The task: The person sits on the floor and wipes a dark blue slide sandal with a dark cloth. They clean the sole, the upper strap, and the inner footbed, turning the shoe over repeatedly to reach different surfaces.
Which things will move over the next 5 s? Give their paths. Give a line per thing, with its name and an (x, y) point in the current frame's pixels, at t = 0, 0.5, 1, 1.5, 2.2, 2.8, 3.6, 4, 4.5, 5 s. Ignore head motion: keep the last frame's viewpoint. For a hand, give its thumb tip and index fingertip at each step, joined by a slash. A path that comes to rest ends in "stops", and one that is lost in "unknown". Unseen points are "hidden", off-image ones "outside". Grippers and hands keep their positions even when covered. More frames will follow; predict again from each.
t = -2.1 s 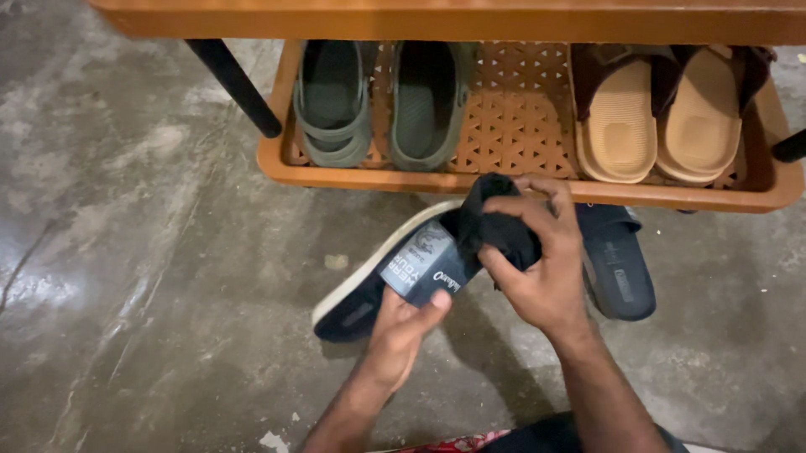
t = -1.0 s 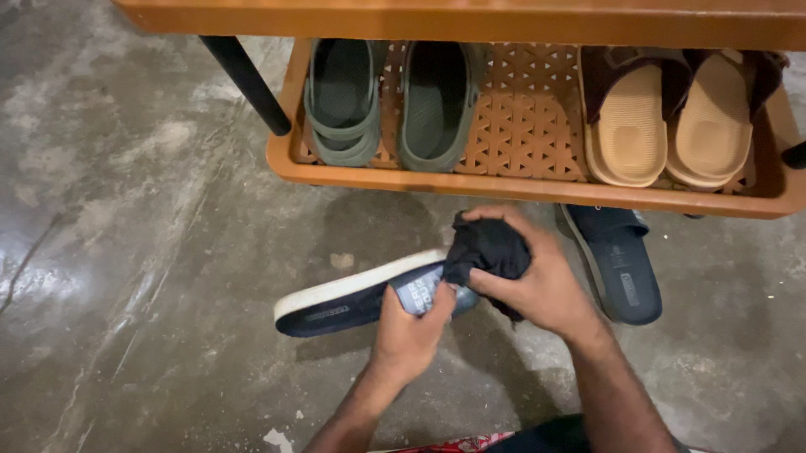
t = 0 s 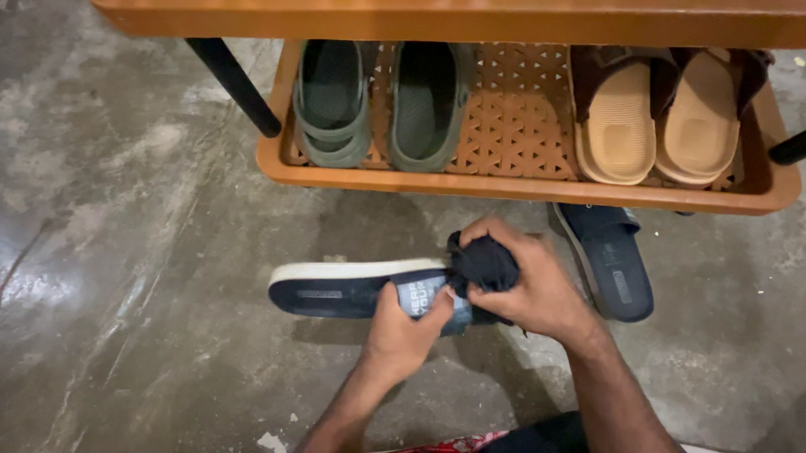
dark blue slide sandal: (384, 292) (420, 266) (439, 274) (483, 257) (441, 275) (449, 276) (426, 261) (420, 259) (464, 286) (462, 283)
dark cloth with white lettering: (484, 267) (548, 234) (508, 252) (572, 237) (474, 288) (495, 234) (460, 254) (453, 288) (531, 234) (515, 250)
left hand: (451, 291)/(439, 289) (409, 267)/(435, 247) (419, 262)/(433, 261) (485, 312)/(473, 277) (435, 304)/(437, 262) (437, 336)/(448, 268) (389, 258)/(426, 255) (382, 257)/(417, 245) (441, 280)/(463, 294) (462, 306)/(460, 281)
right hand: (471, 293)/(470, 246) (525, 239)/(541, 191) (493, 263)/(503, 216) (572, 214)/(564, 192) (506, 308)/(461, 302) (486, 266)/(502, 219) (432, 286)/(448, 219) (433, 299)/(429, 267) (501, 234)/(516, 205) (487, 252)/(502, 215)

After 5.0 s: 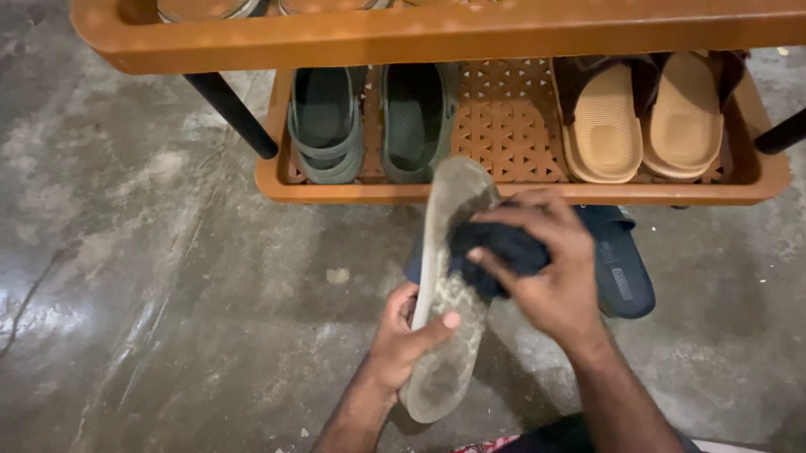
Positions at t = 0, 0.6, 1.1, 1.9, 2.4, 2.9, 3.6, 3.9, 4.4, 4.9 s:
dark blue slide sandal: (451, 289) (455, 302) (447, 288) (443, 289) (454, 293) (470, 299) (438, 282) (423, 278) (408, 256) (406, 254)
dark cloth with white lettering: (497, 255) (478, 290) (514, 223) (497, 242) (510, 215) (545, 206) (501, 234) (460, 288) (452, 299) (449, 282)
left hand: (451, 313)/(450, 287) (464, 344)/(460, 295) (442, 314)/(439, 286) (431, 301)/(427, 294) (441, 307)/(444, 295) (456, 318)/(462, 314) (405, 276)/(437, 282) (382, 266)/(423, 265) (373, 267)/(404, 250) (373, 268)/(396, 264)
right hand: (471, 258)/(482, 222) (468, 305)/(451, 279) (491, 248)/(490, 213) (518, 252)/(499, 228) (483, 244)/(506, 185) (519, 212)/(543, 177) (475, 258)/(495, 202) (448, 313)/(428, 275) (453, 328)/(428, 284) (442, 305)/(432, 262)

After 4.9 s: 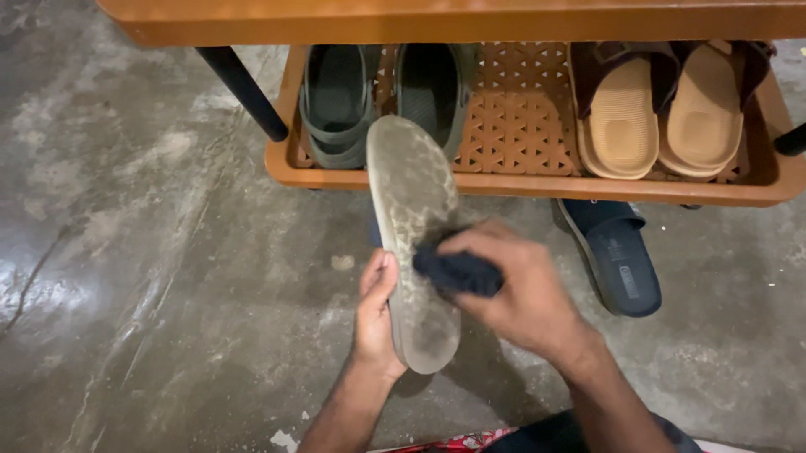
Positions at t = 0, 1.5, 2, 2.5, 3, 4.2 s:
dark blue slide sandal: (416, 243) (403, 240) (408, 244) (386, 236) (392, 238) (463, 282)
dark cloth with white lettering: (458, 272) (636, 245) (457, 258) (432, 304) (436, 317) (491, 226)
left hand: (381, 256)/(405, 253) (380, 250)/(397, 256) (382, 256)/(399, 252) (358, 251)/(376, 249) (361, 250)/(382, 249) (457, 327)/(460, 270)
right hand: (451, 295)/(443, 251) (544, 262)/(524, 241) (445, 309)/(434, 279) (444, 323)/(393, 300) (430, 331)/(408, 307) (497, 255)/(484, 203)

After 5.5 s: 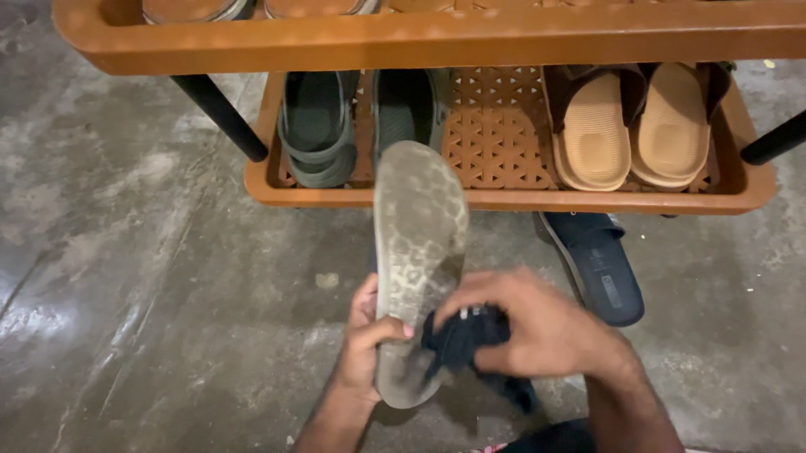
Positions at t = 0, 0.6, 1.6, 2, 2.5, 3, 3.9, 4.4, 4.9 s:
dark blue slide sandal: (417, 272) (437, 289) (430, 278) (438, 283) (439, 288) (453, 290) (429, 285) (425, 286) (434, 286)
dark cloth with white lettering: (471, 342) (485, 232) (467, 319) (577, 224) (503, 229) (639, 204) (477, 226) (481, 238) (476, 213)
left hand: (405, 330)/(412, 276) (422, 340)/(421, 285) (413, 329)/(422, 285) (421, 335)/(425, 278) (423, 341)/(429, 283) (430, 344)/(431, 282) (416, 339)/(421, 277) (414, 335)/(422, 278) (429, 339)/(412, 286)
right hand: (483, 357)/(443, 332) (475, 254)/(480, 214) (497, 341)/(464, 313) (586, 244)/(566, 197) (530, 236)/(546, 213) (637, 214)/(615, 188) (506, 248)/(508, 199) (502, 254)/(513, 223) (458, 249)/(489, 193)

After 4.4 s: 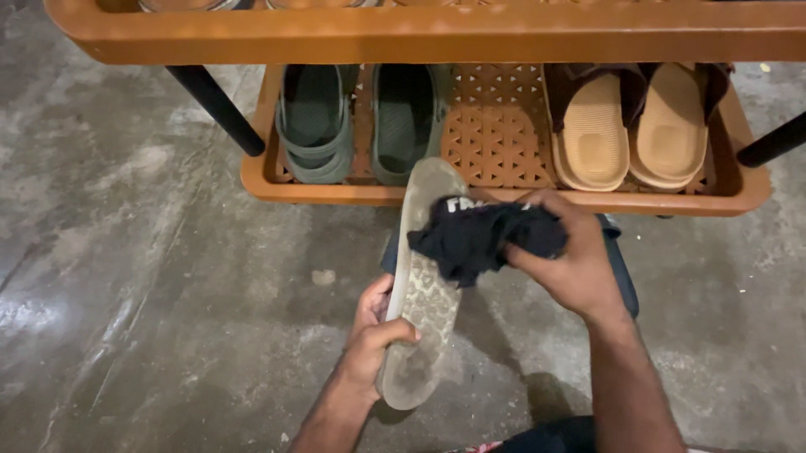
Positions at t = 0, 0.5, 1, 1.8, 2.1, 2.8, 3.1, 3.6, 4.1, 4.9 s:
dark blue slide sandal: (426, 283) (433, 283) (446, 291) (422, 287) (454, 299) (460, 305) (415, 283) (420, 288) (414, 280) (405, 281)
dark cloth with white lettering: (482, 235) (479, 210) (502, 230) (466, 270) (528, 216) (526, 204) (434, 297) (451, 275) (456, 253) (434, 280)
left hand: (414, 332)/(422, 275) (429, 336)/(412, 283) (426, 347)/(429, 292) (411, 333)/(423, 289) (434, 349)/(433, 294) (442, 352)/(432, 297) (386, 276)/(411, 276) (403, 288)/(409, 278) (394, 276)/(407, 282) (400, 279)/(407, 278)
right hand: (504, 251)/(514, 220) (460, 245)/(492, 189) (492, 255)/(491, 202) (479, 296)/(449, 274) (530, 238)/(514, 203) (505, 219)/(512, 182) (443, 338)/(413, 306) (467, 315)/(442, 287) (453, 271)/(473, 234) (452, 269)/(453, 260)

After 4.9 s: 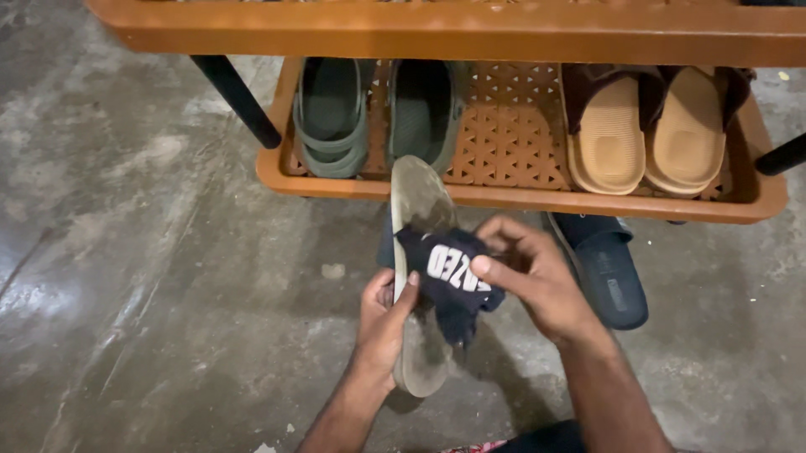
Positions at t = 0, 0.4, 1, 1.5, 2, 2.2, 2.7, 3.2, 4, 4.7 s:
dark blue slide sandal: (421, 277) (419, 263) (418, 275) (415, 275) (421, 278) (424, 276) (443, 281) (454, 285) (451, 292) (459, 292)
dark cloth with white lettering: (453, 277) (436, 313) (470, 278) (456, 275) (446, 264) (504, 220) (491, 210) (517, 220) (498, 227) (530, 209)
left hand: (417, 275)/(423, 274) (430, 292)/(428, 279) (421, 278)/(413, 291) (408, 272)/(417, 277) (420, 283)/(422, 275) (421, 280)/(422, 283) (437, 297)/(437, 279) (456, 310)/(455, 279) (461, 328)/(456, 283) (456, 335)/(462, 279)
right hand: (472, 266)/(472, 257) (455, 295)/(448, 282) (482, 259)/(480, 237) (468, 306)/(464, 231) (456, 315)/(444, 248) (501, 244)/(502, 225) (492, 231)/(502, 178) (540, 246)/(516, 201) (497, 254)/(515, 196) (518, 229)/(534, 186)

